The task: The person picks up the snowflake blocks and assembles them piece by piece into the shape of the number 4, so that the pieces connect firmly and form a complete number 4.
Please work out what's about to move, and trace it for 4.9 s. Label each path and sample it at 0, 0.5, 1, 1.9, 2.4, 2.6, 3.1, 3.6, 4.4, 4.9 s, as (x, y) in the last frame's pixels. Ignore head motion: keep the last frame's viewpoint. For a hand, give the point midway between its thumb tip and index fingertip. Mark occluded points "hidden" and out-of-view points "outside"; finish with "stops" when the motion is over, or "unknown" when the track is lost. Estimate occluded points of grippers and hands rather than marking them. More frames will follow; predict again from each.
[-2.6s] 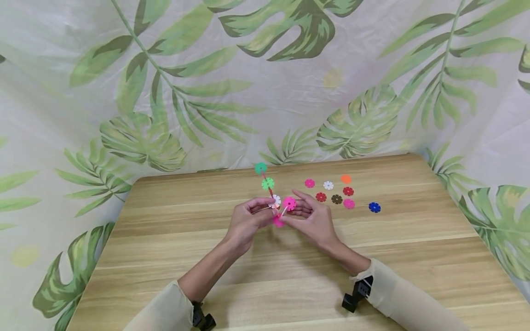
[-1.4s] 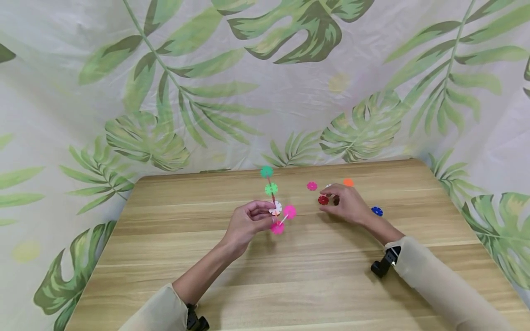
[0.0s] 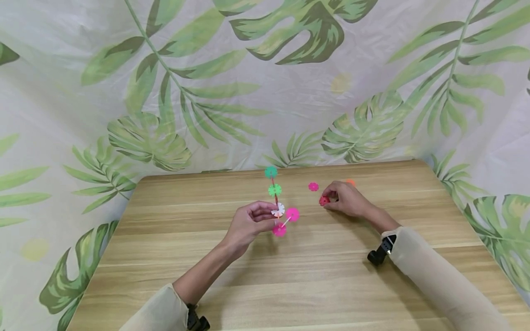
red snowflake block: (325, 200) (323, 201) (317, 202) (306, 205) (302, 207) (301, 207) (300, 204) stops
right hand: (313, 202) (311, 202) (308, 201) (298, 202) (294, 204) (294, 204) (292, 201) (289, 205) stops

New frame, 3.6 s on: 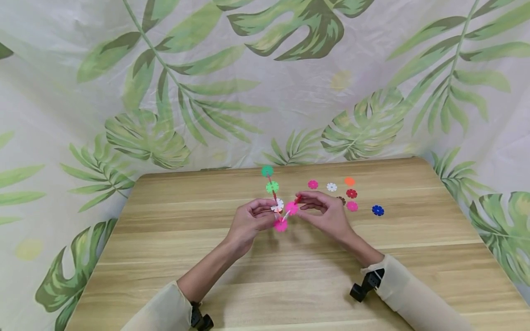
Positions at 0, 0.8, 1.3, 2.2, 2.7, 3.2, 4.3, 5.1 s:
red snowflake block: (297, 200) (297, 200) (298, 200) (299, 202) (299, 202) (299, 202) (296, 208) (294, 210)
right hand: (288, 203) (285, 206) (287, 207) (287, 208) (289, 209) (290, 208) (286, 212) (294, 212)

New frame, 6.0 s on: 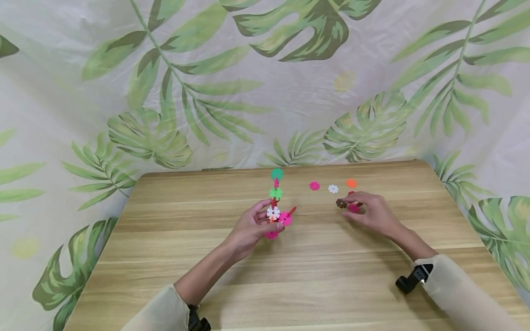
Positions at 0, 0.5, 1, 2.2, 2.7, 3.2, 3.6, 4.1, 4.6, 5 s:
pink snowflake block: (354, 208) (353, 207) (353, 207) (348, 211) (333, 209) (320, 205) (311, 206) (307, 207) (304, 210) (303, 212)
right hand: (332, 208) (341, 208) (342, 208) (335, 212) (322, 209) (309, 205) (301, 205) (297, 206) (294, 209) (291, 212)

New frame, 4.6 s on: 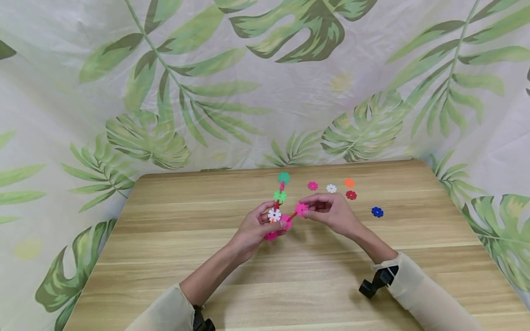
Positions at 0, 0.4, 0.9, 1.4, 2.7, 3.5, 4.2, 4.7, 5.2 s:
multicolored snowflake block assembly: (274, 215) (273, 216) (272, 218) (270, 219) (268, 219) (265, 219) stops
red snowflake block: (293, 216) (292, 217) (291, 221) (290, 222) (287, 223) (285, 222) stops
pink snowflake block: (301, 210) (300, 212) (298, 213) (296, 215) (294, 215) (291, 216) stops
right hand: (291, 209) (289, 212) (288, 213) (287, 215) (287, 214) (320, 207) (329, 202) stops

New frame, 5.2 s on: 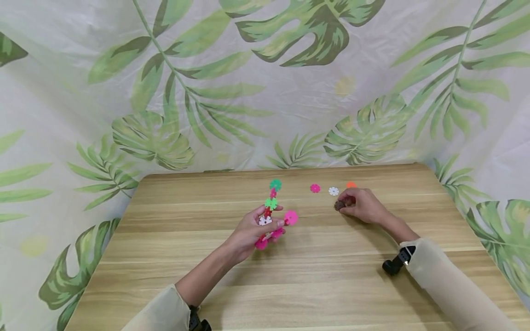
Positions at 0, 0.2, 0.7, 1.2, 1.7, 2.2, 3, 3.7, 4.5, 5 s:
brown snowflake block: (340, 205) (339, 206) (333, 207) (321, 208) (311, 210) (305, 211) (303, 214) (303, 216) (302, 213) (302, 211)
right hand: (329, 206) (328, 206) (323, 207) (313, 207) (303, 208) (299, 209) (297, 211) (297, 215) (294, 212) (290, 215)

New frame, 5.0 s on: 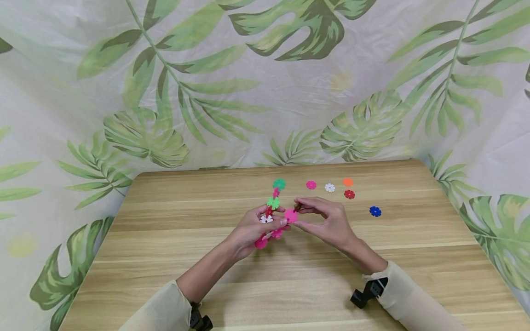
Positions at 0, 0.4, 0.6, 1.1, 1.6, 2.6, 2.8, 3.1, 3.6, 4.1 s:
multicolored snowflake block assembly: (267, 218) (267, 218) (268, 218) (268, 218) (268, 219) (271, 224) (271, 225) stops
pink snowflake block: (291, 216) (292, 216) (292, 216) (292, 214) (291, 216) (293, 222) (293, 223) (292, 226) (291, 229) (290, 231)
brown snowflake block: (297, 208) (297, 208) (297, 207) (297, 207) (297, 208) (298, 215) (298, 216) (298, 218) (296, 221) (296, 224)
left hand: (276, 214) (277, 215) (277, 215) (278, 215) (277, 217) (278, 220) (279, 222) (280, 224) stops

